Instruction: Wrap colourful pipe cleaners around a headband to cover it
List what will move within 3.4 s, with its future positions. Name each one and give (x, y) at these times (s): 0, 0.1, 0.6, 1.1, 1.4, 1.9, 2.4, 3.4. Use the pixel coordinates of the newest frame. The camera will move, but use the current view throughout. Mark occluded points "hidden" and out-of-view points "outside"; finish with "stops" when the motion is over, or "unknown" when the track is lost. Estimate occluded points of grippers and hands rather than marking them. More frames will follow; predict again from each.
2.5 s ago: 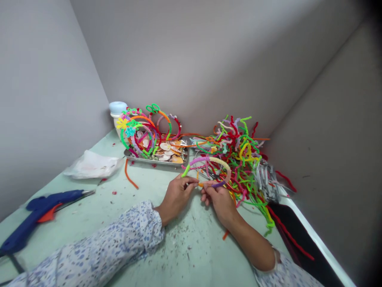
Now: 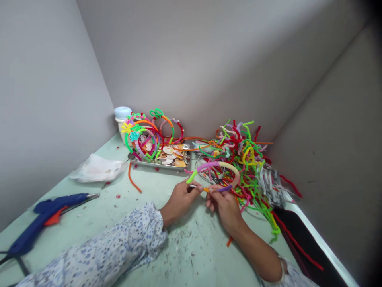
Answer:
short light orange pipe cleaner: (206, 190) (206, 190) (206, 190) (201, 195) (201, 195) (199, 196) (201, 194) (204, 194)

